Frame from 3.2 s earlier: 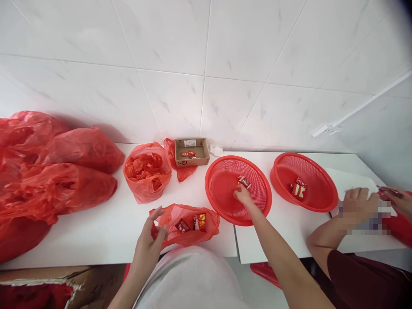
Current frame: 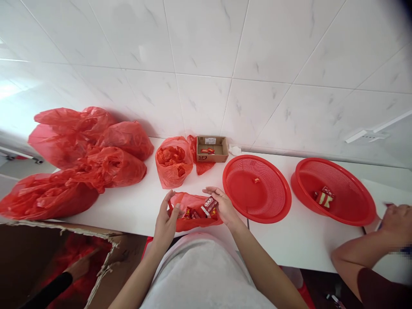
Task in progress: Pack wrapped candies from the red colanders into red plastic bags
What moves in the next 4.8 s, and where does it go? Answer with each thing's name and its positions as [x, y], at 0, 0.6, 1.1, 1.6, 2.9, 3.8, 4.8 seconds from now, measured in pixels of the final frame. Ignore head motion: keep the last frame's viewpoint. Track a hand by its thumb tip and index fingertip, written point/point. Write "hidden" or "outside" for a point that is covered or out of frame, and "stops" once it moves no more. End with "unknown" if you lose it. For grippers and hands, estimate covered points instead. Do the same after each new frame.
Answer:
red plastic bag: [194, 211] [202, 214] [202, 214] [200, 215] [200, 210] [189, 225] [192, 215]
dark red candy packet with white lettering: [209, 206] [195, 208] [195, 207] [187, 219] [189, 212] [182, 225] hidden
small red and gold candy: [256, 180] [256, 180] [256, 180] [256, 180] [230, 175] hidden hidden
left hand: [178, 203]/[174, 191] [187, 205]/[190, 211] [186, 206]/[188, 210] [178, 210]/[175, 198] [180, 200]/[173, 188] [155, 229]/[152, 213] [163, 225]/[164, 224]
right hand: [210, 194]/[206, 190] [202, 199]/[196, 190] [202, 197]/[197, 203] [220, 191]/[213, 188] [236, 170]/[232, 166] [217, 219]/[213, 209] [226, 196]/[223, 189]

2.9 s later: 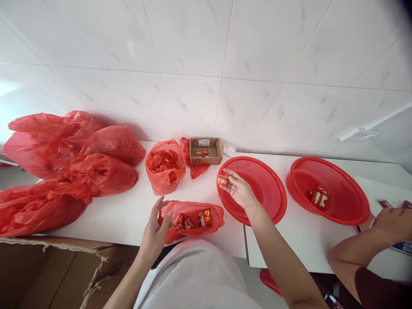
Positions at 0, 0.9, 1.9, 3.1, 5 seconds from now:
red plastic bag: [191, 221] [181, 236] [180, 231] [176, 260] [170, 242]
dark red candy packet with white lettering: [180, 223] [173, 237] hidden hidden hidden
left hand: [170, 211]/[163, 197] [144, 244]/[141, 226] [151, 239]/[155, 236] [186, 250]/[191, 249] unknown
right hand: [229, 176]/[225, 171] [211, 227]/[207, 216] [215, 210]/[214, 200] [163, 266]/[153, 258] [190, 213]/[193, 224]

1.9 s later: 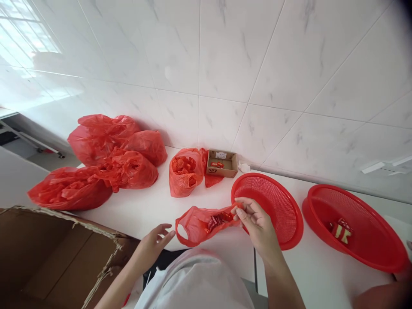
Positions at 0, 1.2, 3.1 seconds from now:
red plastic bag: [205, 223] [201, 247] [191, 234]
left hand: [172, 230]/[172, 230] [207, 243]/[211, 244] unknown
right hand: [239, 209]/[236, 201] [193, 246]/[186, 237] [212, 211]/[211, 223]

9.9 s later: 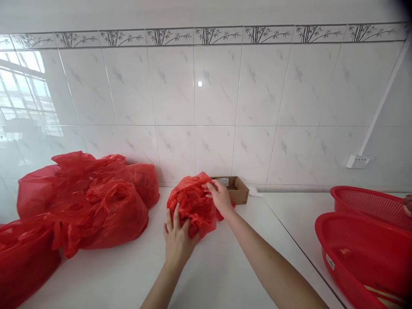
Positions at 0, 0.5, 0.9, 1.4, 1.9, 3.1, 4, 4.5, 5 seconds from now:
red plastic bag: hidden [227, 196] [244, 202] [277, 218] [251, 218] [244, 239] [242, 244] [252, 282] [250, 282]
red bag stuffed with plastic bags: [192, 204] [208, 201] [199, 203] [183, 196] stops
left hand: [197, 228]/[193, 221] [213, 218]/[211, 206] [206, 218]/[207, 207] [244, 218]/[237, 198] [220, 231]/[218, 230] [213, 237]/[216, 234] [213, 226]/[211, 214] [221, 243]/[219, 243] [229, 234]/[232, 228]
right hand: [208, 183]/[205, 186] [225, 190]/[220, 187] [261, 186]/[253, 183] [286, 196]/[275, 193] [299, 199]/[295, 193] [288, 219]/[292, 205] [333, 277]/[314, 241] [280, 226]/[272, 209] [297, 247]/[293, 238]

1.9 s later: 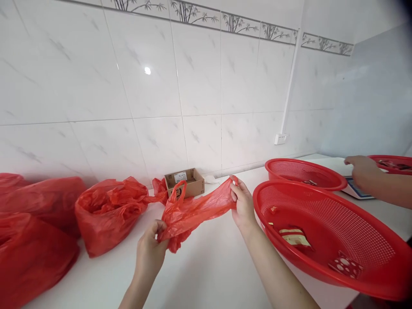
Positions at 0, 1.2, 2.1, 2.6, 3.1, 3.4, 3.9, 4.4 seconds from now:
red plastic bag: [195, 212] [196, 233] [190, 240] [191, 281] [190, 281] [200, 274] [204, 289] [192, 261]
red cartoon-printed snack packet: [294, 238] [294, 238] hidden hidden hidden [233, 195] [225, 221] [211, 262]
left hand: [166, 237]/[164, 236] [163, 244]/[168, 239] [156, 234]/[157, 220] [155, 256]/[159, 253] [166, 241]/[176, 230] [164, 235]/[172, 225] [168, 238]/[176, 225] [163, 233]/[173, 223]
right hand: [232, 182]/[231, 177] [224, 203]/[228, 189] [255, 243]/[245, 215] [222, 211]/[217, 196] [241, 222]/[238, 215] [231, 194]/[227, 196] unknown

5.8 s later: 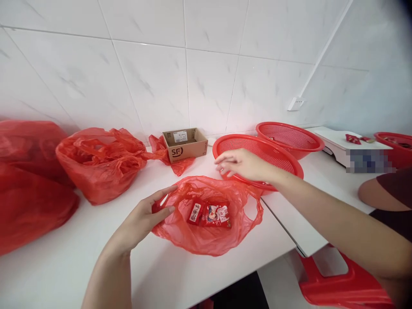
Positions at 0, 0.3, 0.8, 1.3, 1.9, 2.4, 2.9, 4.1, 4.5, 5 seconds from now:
red plastic bag: [206, 215] [206, 215] [202, 215] [204, 220] [199, 217] [201, 214] [201, 212] [196, 214] stops
red polka-dot candy packet: hidden [265, 181] [249, 152] [216, 166] [182, 209] [179, 221] [183, 215] [184, 215] [185, 216] [175, 221]
small red wrapped candy: [226, 158] [226, 158] [226, 158] [226, 158] [226, 158] [227, 154] [229, 151] [196, 213] stops
small red and gold candy: hidden hidden hidden hidden hidden hidden hidden [223, 178] [223, 175] [207, 188]
red plastic colander: [258, 161] [258, 161] [258, 161] [258, 161] [258, 161] [258, 161] [258, 161] [254, 168] [250, 167] [250, 167]
left hand: [177, 204]/[177, 184] [177, 198]/[177, 182] [173, 190]/[171, 179] [174, 203]/[176, 184] [171, 201]/[171, 179] [170, 203]/[174, 179] [171, 199]/[171, 178] [168, 202]/[167, 178] [170, 193]/[170, 176] [164, 191]/[167, 175]
right hand: [223, 165]/[216, 164] [267, 187]/[260, 181] [247, 154]/[244, 156] [222, 173]/[215, 165] [191, 210]/[188, 206] unknown

